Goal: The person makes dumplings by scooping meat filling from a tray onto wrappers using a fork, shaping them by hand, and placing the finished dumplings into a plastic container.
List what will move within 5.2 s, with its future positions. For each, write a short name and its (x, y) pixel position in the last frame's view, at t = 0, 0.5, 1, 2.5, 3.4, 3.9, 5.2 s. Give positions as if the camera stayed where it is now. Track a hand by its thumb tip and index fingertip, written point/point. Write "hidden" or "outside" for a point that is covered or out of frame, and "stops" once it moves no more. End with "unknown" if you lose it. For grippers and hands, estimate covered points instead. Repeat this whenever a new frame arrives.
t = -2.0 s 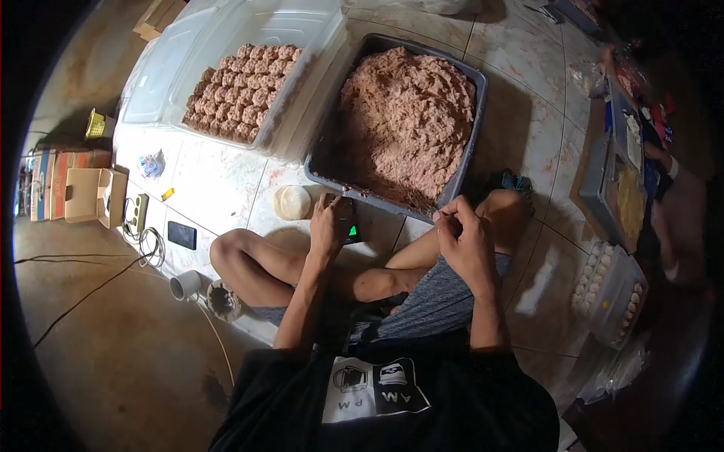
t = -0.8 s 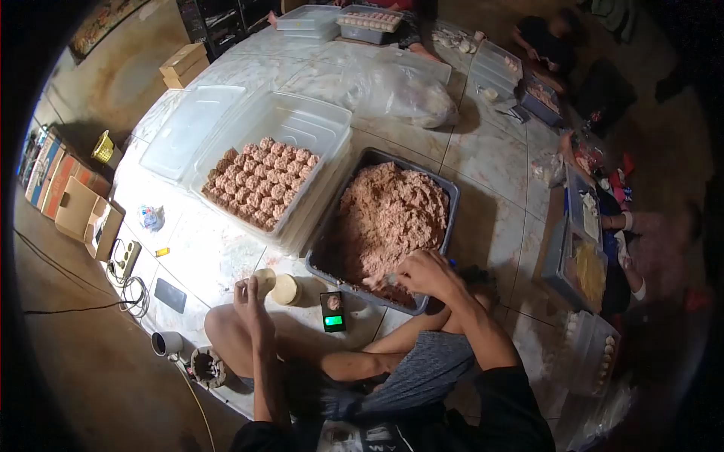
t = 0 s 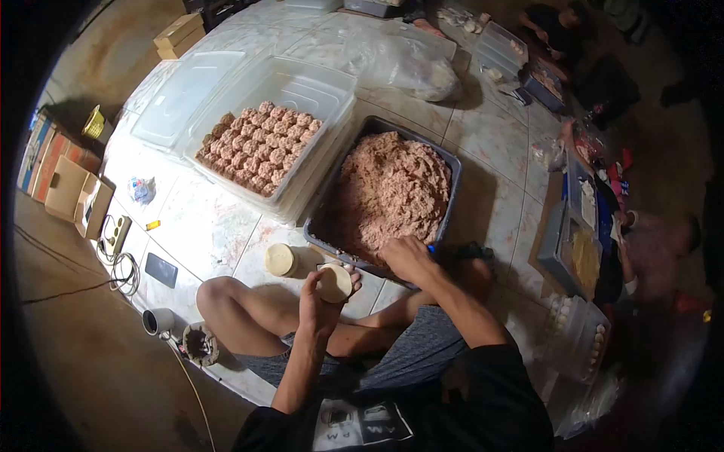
blue-handled metal fork: (430, 249) (400, 245) (419, 253) (356, 264) (351, 288) (351, 222) (377, 264)
round dumpling wrapper with meat filling: (333, 284) (321, 284) (335, 258) (314, 284) (333, 284) (316, 290) (314, 284)
left hand: (319, 269)/(340, 263) (311, 270)/(327, 262) (324, 242)/(335, 235) (287, 269)/(321, 262) (294, 269)/(329, 268) (287, 277)/(321, 268) (286, 265)/(329, 259)
right hand: (393, 254)/(395, 254) (402, 245)/(404, 247) (414, 254)/(414, 243) (361, 265)/(368, 265) (358, 293)/(363, 290) (354, 224)/(356, 222) (361, 279)/(372, 274)

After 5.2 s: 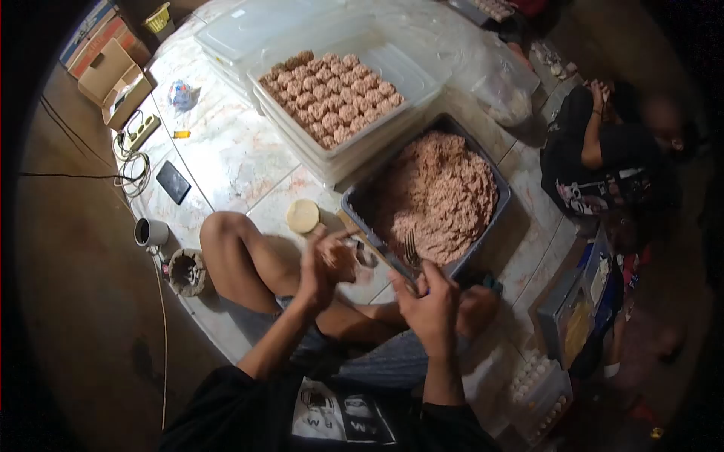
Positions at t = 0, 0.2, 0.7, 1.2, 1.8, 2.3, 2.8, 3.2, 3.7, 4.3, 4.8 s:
blue-handled metal fork: (414, 262) (408, 267) (400, 275) (392, 283) (400, 285) (404, 289) (437, 277) (389, 281) (402, 277) (392, 278) (406, 278)
round dumpling wrapper with meat filling: (338, 257) (366, 275) (375, 268) (370, 277) (370, 276) (374, 261) (361, 249) (379, 255) (376, 262) (372, 270) (371, 269)
left hand: (318, 227)/(361, 237) (334, 234)/(380, 239) (378, 279)/(378, 243) (389, 290)/(384, 272) (398, 299)/(381, 272) (402, 280)/(385, 264) (389, 259)/(368, 243) (380, 256)/(371, 249) (380, 245)/(368, 239) (371, 276)/(370, 258) (370, 281)/(375, 261)
right hand: (393, 271)/(405, 270) (388, 266)/(392, 277) (397, 286)/(396, 279) (405, 296)/(402, 285) (406, 298)/(404, 293) (409, 294)/(412, 294) (448, 276)/(447, 270) (399, 281)/(403, 289) (408, 288)/(410, 289) (389, 293)/(394, 297) (407, 282)/(413, 292)

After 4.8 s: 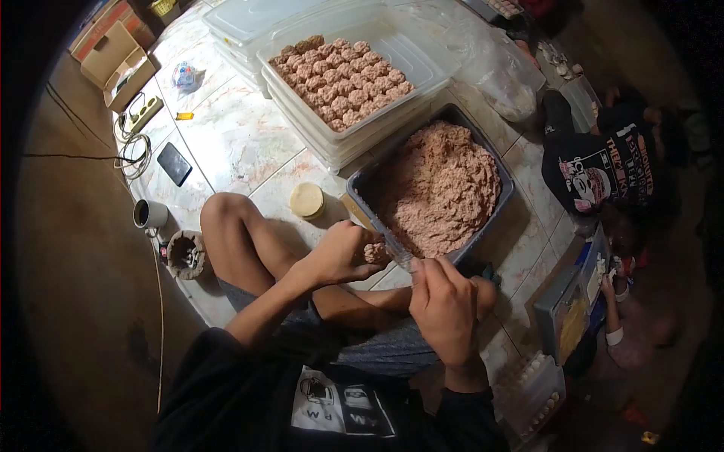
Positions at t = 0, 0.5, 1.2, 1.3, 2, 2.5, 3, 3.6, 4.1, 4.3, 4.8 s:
blue-handled metal fork: (409, 263) (424, 227) (432, 245) (432, 245) (432, 245) (432, 245) (432, 245) (432, 245) (432, 245) (423, 228) (428, 222)
open-topped meat dumpling: hidden hidden (331, 213) (341, 132) (345, 43) (353, 39) stops
round dumpling wrapper with meat filling: (376, 253) (306, 240) (239, 215) (254, 219) (289, 219) (300, 200) (322, 31) (344, 39) (362, 48) stops
left hand: (375, 264)/(380, 245) (337, 239)/(319, 238) (269, 202)/(257, 208) (279, 201)/(266, 214) (317, 209)/(298, 209) (331, 206)/(313, 187) (259, 167)/(274, 170) (276, 160)/(279, 168) (327, 218)/(316, 207) (317, 213)/(312, 204) (319, 205)/(315, 198)
right hand: (415, 265)/(420, 275) (422, 234)/(424, 216) (331, 221)/(321, 204) (332, 138)/(326, 122) (333, 25)/(352, 37) (342, 175)/(309, 128) (317, 37)/(324, 28) (329, 30)/(342, 34) (359, 63)/(365, 51) (423, 230)/(431, 229) (440, 231)/(439, 227)

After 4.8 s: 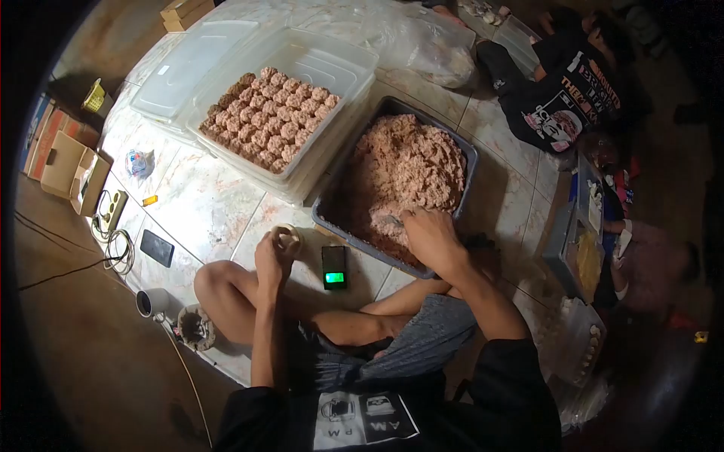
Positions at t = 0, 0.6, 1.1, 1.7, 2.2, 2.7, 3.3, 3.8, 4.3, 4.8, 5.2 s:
blue-handled metal fork: (400, 223) hidden hidden (368, 259) (373, 220) (365, 220) (351, 220) (343, 260) (372, 219) (351, 237) (327, 259)
round dumpling wrapper with meat filling: (285, 238) (269, 236) (259, 233) (330, 249) (295, 262) (281, 264) (306, 243) (315, 257) (269, 262) (282, 250) (303, 250)
left hand: (295, 242)/(290, 237) (278, 227)/(275, 228) (241, 222)/(258, 212) (335, 242)/(342, 232) (283, 245)/(298, 240) (259, 254)/(284, 242) (275, 228)/(310, 218) (279, 241)/(323, 234) (232, 259)/(269, 242) (251, 247)/(286, 234) (262, 240)/(297, 224)
right hand: (414, 227)/(413, 223) (361, 208)/(364, 210) (370, 213)/(371, 213) (370, 262)/(364, 252) (379, 218)/(374, 211) (374, 224)/(371, 216) (367, 236)/(359, 223) (360, 272)/(352, 265) (374, 217)/(370, 210) (364, 206)/(363, 200) (337, 267)/(328, 260)

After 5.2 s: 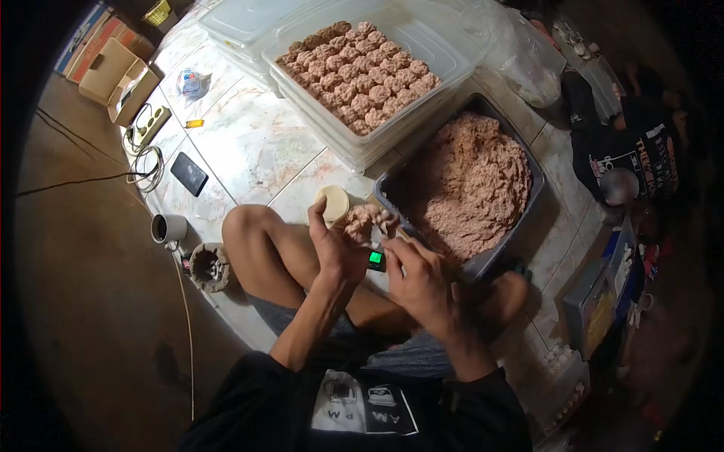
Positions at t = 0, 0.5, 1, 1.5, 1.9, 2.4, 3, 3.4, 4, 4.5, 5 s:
blue-handled metal fork: (385, 242) (377, 258) (380, 254) (383, 249) (385, 245) (391, 259) (403, 266) (465, 237) (448, 270) (445, 285) (468, 265)
round dumpling wrapper with meat filling: (360, 224) (346, 242) (350, 235) (352, 227) (364, 223) (356, 231) (363, 229) (416, 262) (419, 264) (410, 236) (395, 250)
left hand: (317, 200)/(359, 195) (307, 215)/(364, 216) (321, 212)/(354, 206) (325, 208)/(362, 199) (316, 202)/(367, 193) (307, 211)/(362, 208) (314, 204)/(368, 204) (365, 222)/(409, 240) (422, 277)/(426, 235) (446, 273)/(419, 219) (431, 265)/(410, 244)
right hand: (394, 254)/(387, 244) (388, 275)/(389, 270) (419, 193)/(420, 190) (422, 196)/(423, 190) (392, 258)/(389, 250) (396, 275)/(398, 269) (408, 273)/(413, 266) (446, 248)/(438, 252) (441, 274)/(438, 265) (449, 291)/(447, 282) (467, 281)/(465, 279)

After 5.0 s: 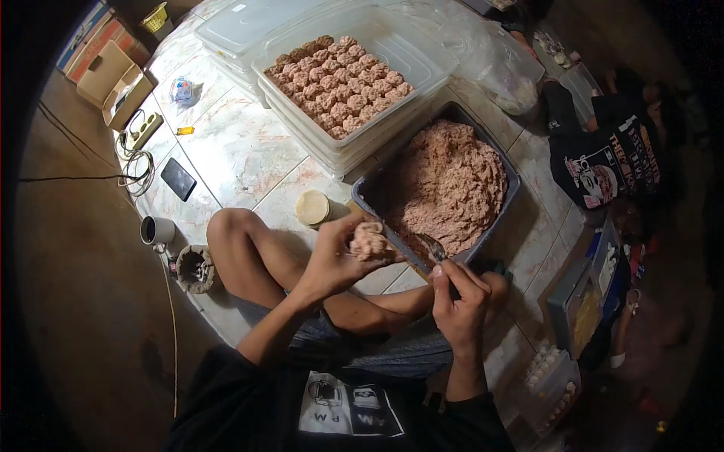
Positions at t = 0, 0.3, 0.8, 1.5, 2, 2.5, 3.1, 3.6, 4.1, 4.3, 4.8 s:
blue-handled metal fork: (439, 255) (428, 259) (441, 260) (409, 265) (400, 269) (476, 252) (466, 256) (442, 229) (451, 231) (427, 234) (453, 238)
round dumpling wrapper with meat filling: (368, 241) (372, 232) (365, 237) (362, 239) (385, 245) (372, 227) (248, 207) (288, 214) (323, 225) (334, 229) (356, 236)
left hand: (402, 254)/(382, 235) (405, 259)/(385, 231) (394, 245)/(379, 236) (388, 258)/(382, 246) (390, 240)/(381, 233) (398, 239)/(382, 232) (284, 195)/(275, 205) (325, 201)/(309, 210) (361, 244)/(368, 228) (353, 248)/(362, 229) (326, 218)/(321, 205)
right hand: (439, 270)/(437, 269) (430, 272)/(431, 275) (445, 272)/(448, 268) (416, 278)/(425, 281) (408, 275)/(413, 280) (486, 256)/(481, 258) (478, 261)/(475, 268) (444, 233)/(445, 237) (421, 229)/(420, 228) (433, 231)/(431, 232) (450, 236)/(451, 239)

